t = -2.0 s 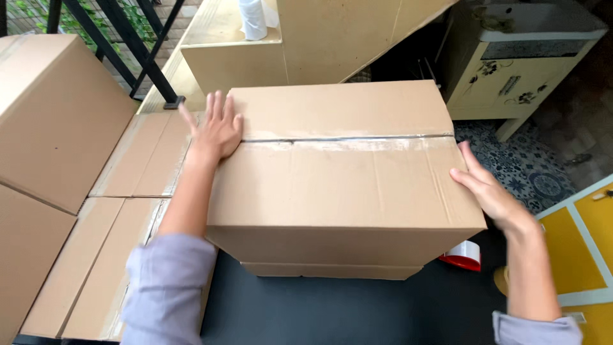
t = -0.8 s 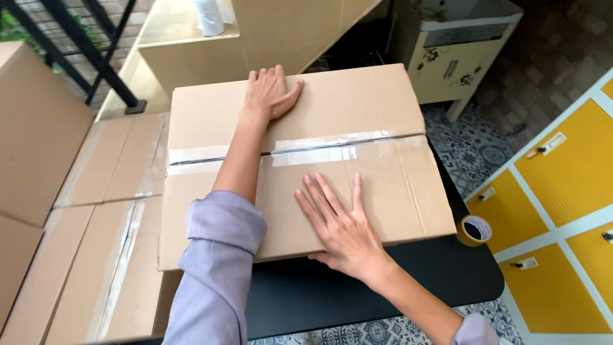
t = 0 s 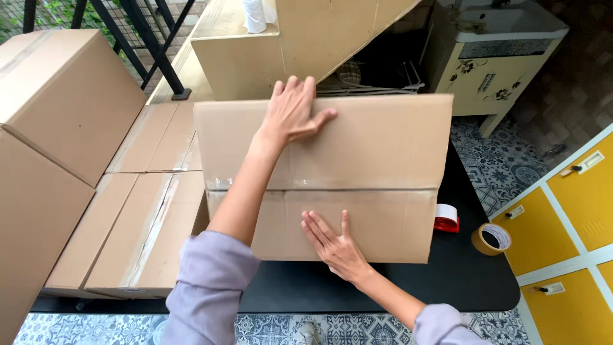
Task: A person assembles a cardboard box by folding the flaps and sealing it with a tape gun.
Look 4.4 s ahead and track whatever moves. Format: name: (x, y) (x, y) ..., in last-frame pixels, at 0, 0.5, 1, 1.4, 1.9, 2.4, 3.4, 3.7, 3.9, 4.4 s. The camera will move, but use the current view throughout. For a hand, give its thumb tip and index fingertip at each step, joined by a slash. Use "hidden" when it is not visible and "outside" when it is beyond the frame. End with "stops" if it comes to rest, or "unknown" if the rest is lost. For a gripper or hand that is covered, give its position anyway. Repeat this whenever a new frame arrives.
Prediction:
brown cardboard box: (324, 180) (327, 181) (321, 175) (317, 167) (319, 158) (323, 153) (320, 143) (315, 137) (307, 123) (320, 155)
left hand: (336, 111)/(308, 98) (345, 200)/(331, 161) (336, 220)/(333, 190) (311, 165)/(314, 155) (312, 131)/(314, 120) (311, 104)/(309, 97) (300, 57)/(298, 67) (292, 51)/(293, 57) (286, 35)/(285, 43) (296, 97)/(290, 106)
right hand: (333, 240)/(303, 222) (336, 265)/(293, 265) (319, 257)/(297, 245) (313, 172)/(321, 143) (303, 172)/(314, 151) (303, 170)/(311, 149) (286, 222)/(294, 157) (286, 219)/(293, 157) (287, 223)/(290, 163) (310, 253)/(294, 227)

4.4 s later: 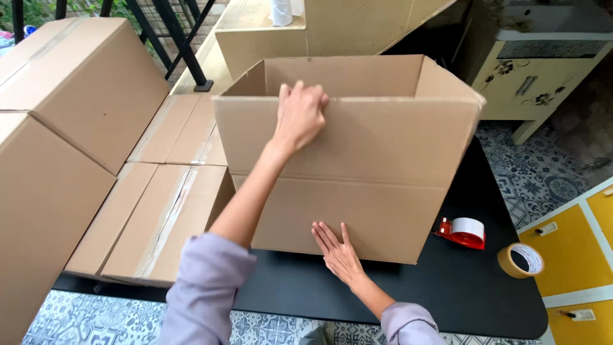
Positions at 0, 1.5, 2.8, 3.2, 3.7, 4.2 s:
brown cardboard box: (345, 158) (340, 189) (345, 173) (342, 171) stops
left hand: (325, 97)/(318, 105) (336, 310)/(331, 288) (263, 209)/(280, 190) (263, 209)/(279, 190) (264, 210)/(271, 188) (254, 202)/(260, 195)
right hand: (326, 258)/(312, 230) (460, 192)/(516, 157) (448, 208)/(455, 199) (440, 217)/(446, 205) (447, 226)/(417, 208) (421, 247)/(417, 214)

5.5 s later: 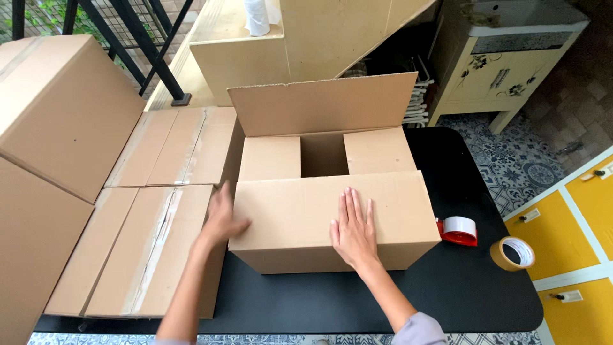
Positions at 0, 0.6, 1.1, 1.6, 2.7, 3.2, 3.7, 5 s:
brown cardboard box: (330, 192) (327, 186) (332, 196) (330, 193) (336, 181) stops
red tape gun with clear tape: (458, 231) (458, 231) (458, 231) (458, 231) (458, 231) (458, 231) (458, 231) (447, 146)
left hand: (252, 216)/(229, 180) (314, 102)/(304, 88) (315, 195)/(310, 172) (315, 194)/(311, 170) (330, 176)/(326, 154) (341, 179)/(337, 157) stops
right hand: (334, 223)/(341, 196) (334, 220)/(342, 194) (334, 221)/(341, 194) (343, 190)/(348, 167) (344, 182)/(349, 160) (347, 184)/(350, 161) (348, 182)/(351, 160) (469, 155)/(466, 138)

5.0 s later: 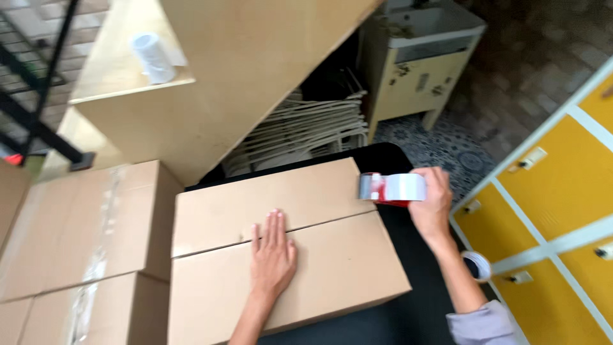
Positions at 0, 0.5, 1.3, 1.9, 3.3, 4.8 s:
red tape gun with clear tape: (395, 188) (316, 202) (304, 209) (301, 210) (195, 238) (181, 248)
left hand: (291, 243)/(281, 214) (291, 235)/(276, 216) (255, 227)/(259, 224) (243, 235)/(249, 221) (139, 271)/(142, 249) (178, 289)/(182, 259)
right hand: (418, 196)/(412, 179) (338, 209)/(332, 187) (328, 209)/(315, 186) (312, 213)/(328, 183) (209, 228)/(196, 212) (196, 240)/(176, 224)

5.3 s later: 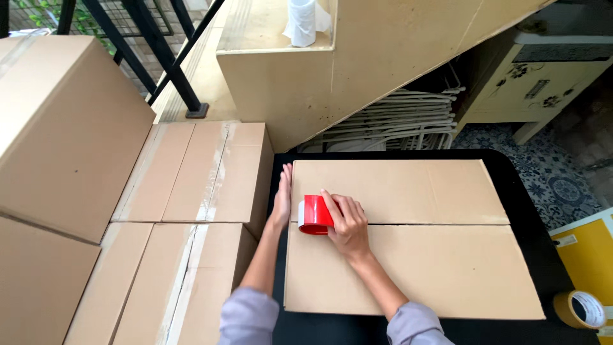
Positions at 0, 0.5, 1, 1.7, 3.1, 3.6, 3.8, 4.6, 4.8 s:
red tape gun with clear tape: (315, 215) (314, 214) (316, 212) (315, 213) (516, 231) (505, 231) (505, 230) (511, 235) (517, 235)
left hand: (282, 174)/(287, 164) (283, 239)/(286, 217) (286, 162)/(289, 151) (335, 246)/(282, 187) (315, 200)/(304, 176) (344, 190)/(321, 169) (476, 199)/(455, 167) (571, 214)/(538, 179) (565, 212)/(534, 179)
right hand: (330, 208)/(320, 190) (329, 208)/(319, 190) (330, 207)/(320, 188) (329, 209)/(323, 191) (500, 231)/(518, 221) (491, 230)/(500, 230) (492, 232)/(499, 232) (503, 231)/(498, 236) (510, 231)/(505, 236)

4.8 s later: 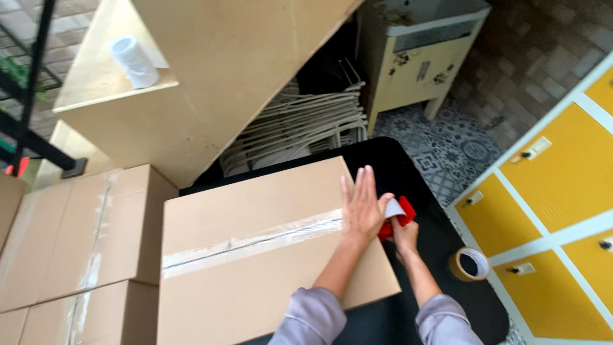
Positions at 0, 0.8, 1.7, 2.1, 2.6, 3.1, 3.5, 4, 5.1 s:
red tape gun with clear tape: (397, 214) (410, 203) (402, 212) (393, 213) (401, 216) (402, 213) (407, 210) (408, 211) (388, 213)
left hand: (394, 193)/(370, 168) (396, 231)/(400, 173) (398, 234)/(394, 183) (394, 191)/(377, 179) (393, 190)/(376, 178) (386, 190)/(374, 198) (375, 191)/(372, 197) (379, 198)/(374, 201) (384, 209)/(371, 207)
right hand: (390, 212)/(391, 217) (409, 199)/(410, 198) (397, 229)/(388, 175) (394, 232)/(390, 203) (391, 229)/(394, 209) (403, 227)/(404, 206) (420, 215)/(409, 199) (417, 217)/(411, 199) (393, 233)/(383, 206)

